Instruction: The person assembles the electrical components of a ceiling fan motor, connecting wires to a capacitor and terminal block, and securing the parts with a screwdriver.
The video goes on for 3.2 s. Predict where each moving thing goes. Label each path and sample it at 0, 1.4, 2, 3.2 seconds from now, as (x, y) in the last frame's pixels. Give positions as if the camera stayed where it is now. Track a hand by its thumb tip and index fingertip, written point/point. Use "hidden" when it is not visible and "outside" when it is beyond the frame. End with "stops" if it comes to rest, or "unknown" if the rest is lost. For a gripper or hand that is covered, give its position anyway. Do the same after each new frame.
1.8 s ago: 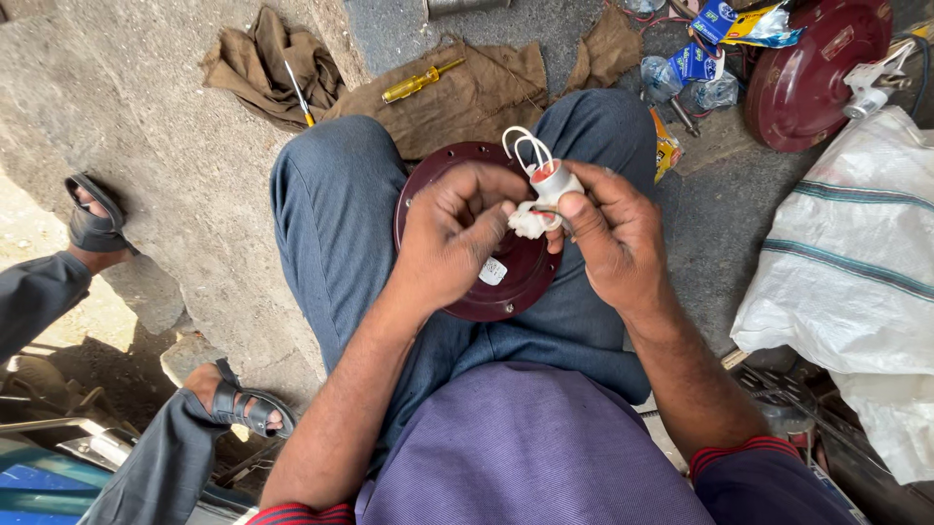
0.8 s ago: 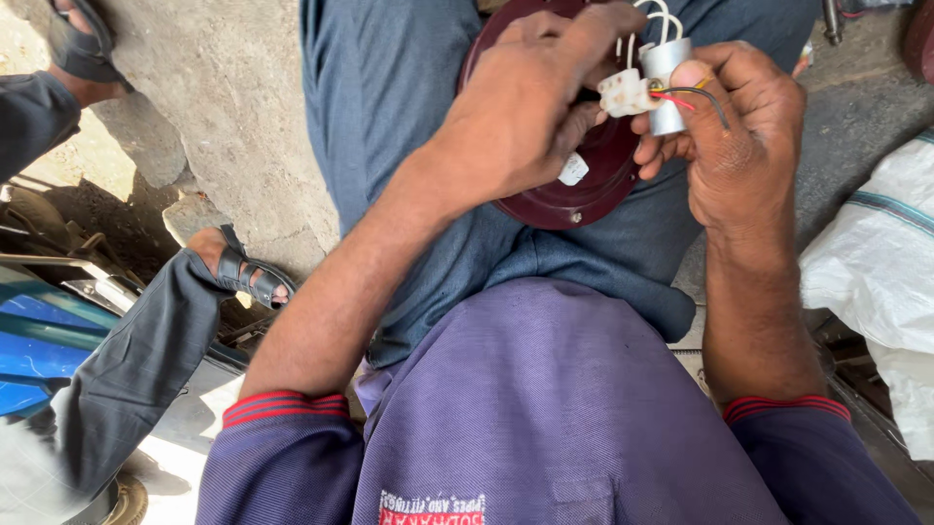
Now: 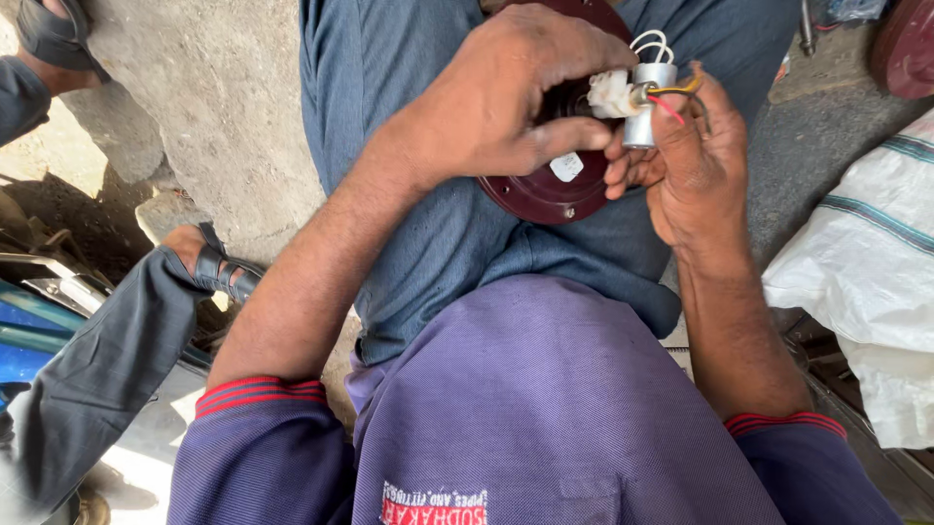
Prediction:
capacitor in white holder with terminal block: (642, 99) (621, 110) (606, 67) (600, 87)
maroon ceiling fan motor: (558, 124) (548, 134) (550, 96) (556, 116)
left hand: (592, 122)/(624, 59) (594, 101)/(609, 66) (571, 132)/(569, 49) outside
right hand: (668, 103)/(650, 101) (636, 91)/(656, 59) (624, 119)/(661, 37) (620, 173)/(665, 23)

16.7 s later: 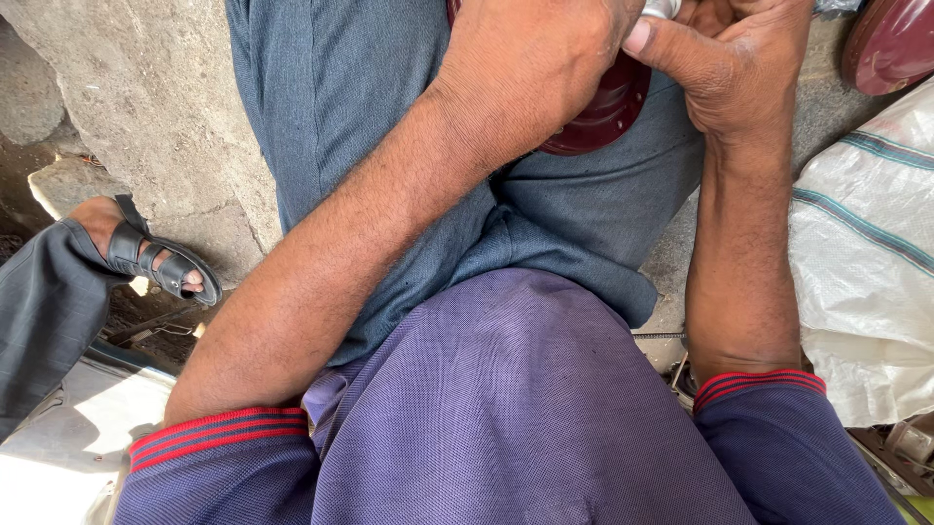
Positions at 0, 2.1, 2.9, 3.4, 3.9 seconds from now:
capacitor in white holder with terminal block: (660, 7) outside stops
yellow tester screwdriver: hidden hidden (564, 20) (582, 17) (588, 13)
maroon ceiling fan motor: (601, 95) (553, 26) (543, 31) (542, 31) (541, 18)
right hand: (638, 37)/(671, 20) (581, 5)/outside outside outside outside

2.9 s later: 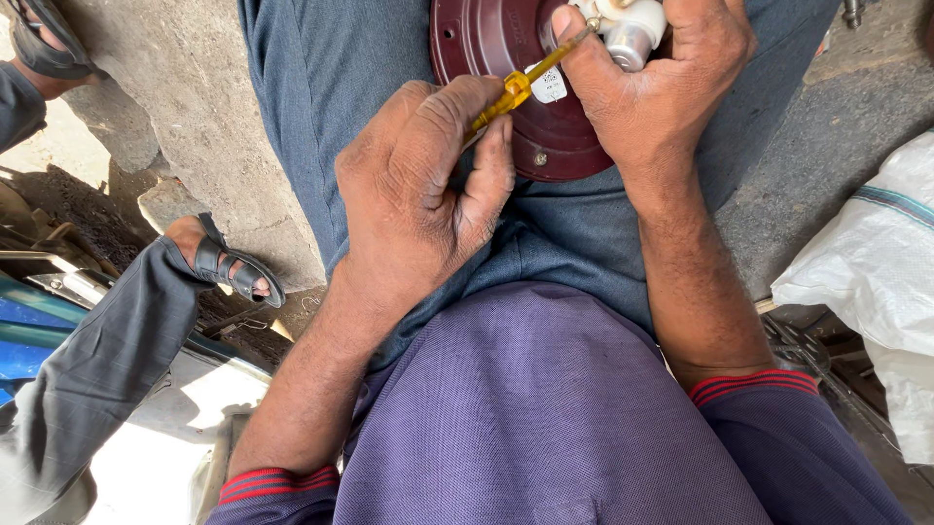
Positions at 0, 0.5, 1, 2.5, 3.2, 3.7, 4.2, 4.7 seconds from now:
yellow tester screwdriver: (518, 88) (539, 81) (558, 65) hidden hidden (567, 53) (559, 48) (560, 57)
maroon ceiling fan motor: (528, 73) (529, 72) (526, 60) hidden (585, 132) (543, 64) (541, 47) (539, 46)
left hand: (508, 121)/(489, 96) (537, 130)/(533, 54) (544, 122)/(530, 60) (522, 117)/(527, 75) (523, 114)/(521, 62) (532, 116)/(537, 56) (518, 110)/(519, 55) (517, 125)/(525, 69)

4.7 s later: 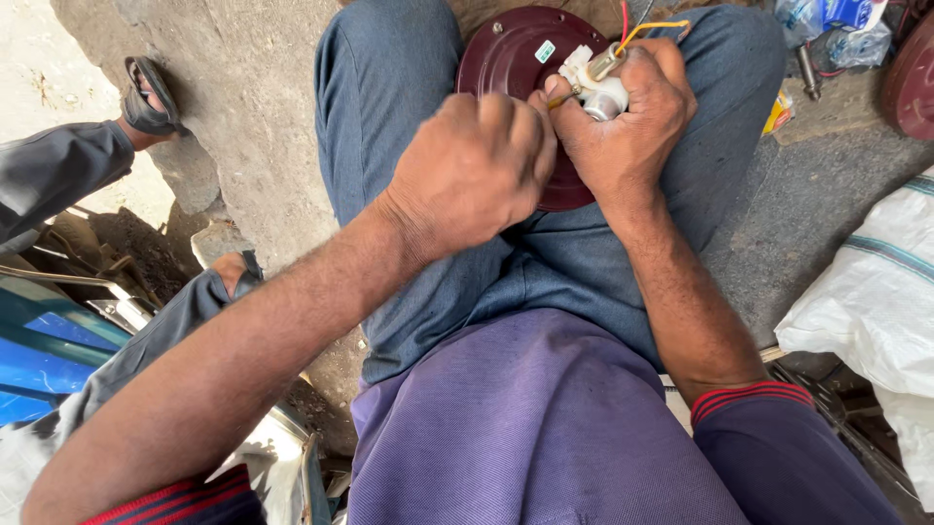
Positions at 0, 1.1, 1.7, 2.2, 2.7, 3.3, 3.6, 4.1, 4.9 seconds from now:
yellow tester screwdriver: (552, 104) (514, 134) (541, 126) (508, 145) (523, 132) (541, 116) (550, 108) (551, 119) (554, 111)
left hand: (519, 154)/(526, 112) (497, 150)/(503, 122) (539, 183)/(538, 144) (519, 133)/(511, 97) (525, 162)/(535, 104) (526, 150)/(538, 87) (529, 153)/(529, 121) (543, 173)/(544, 121) (525, 162)/(532, 124)

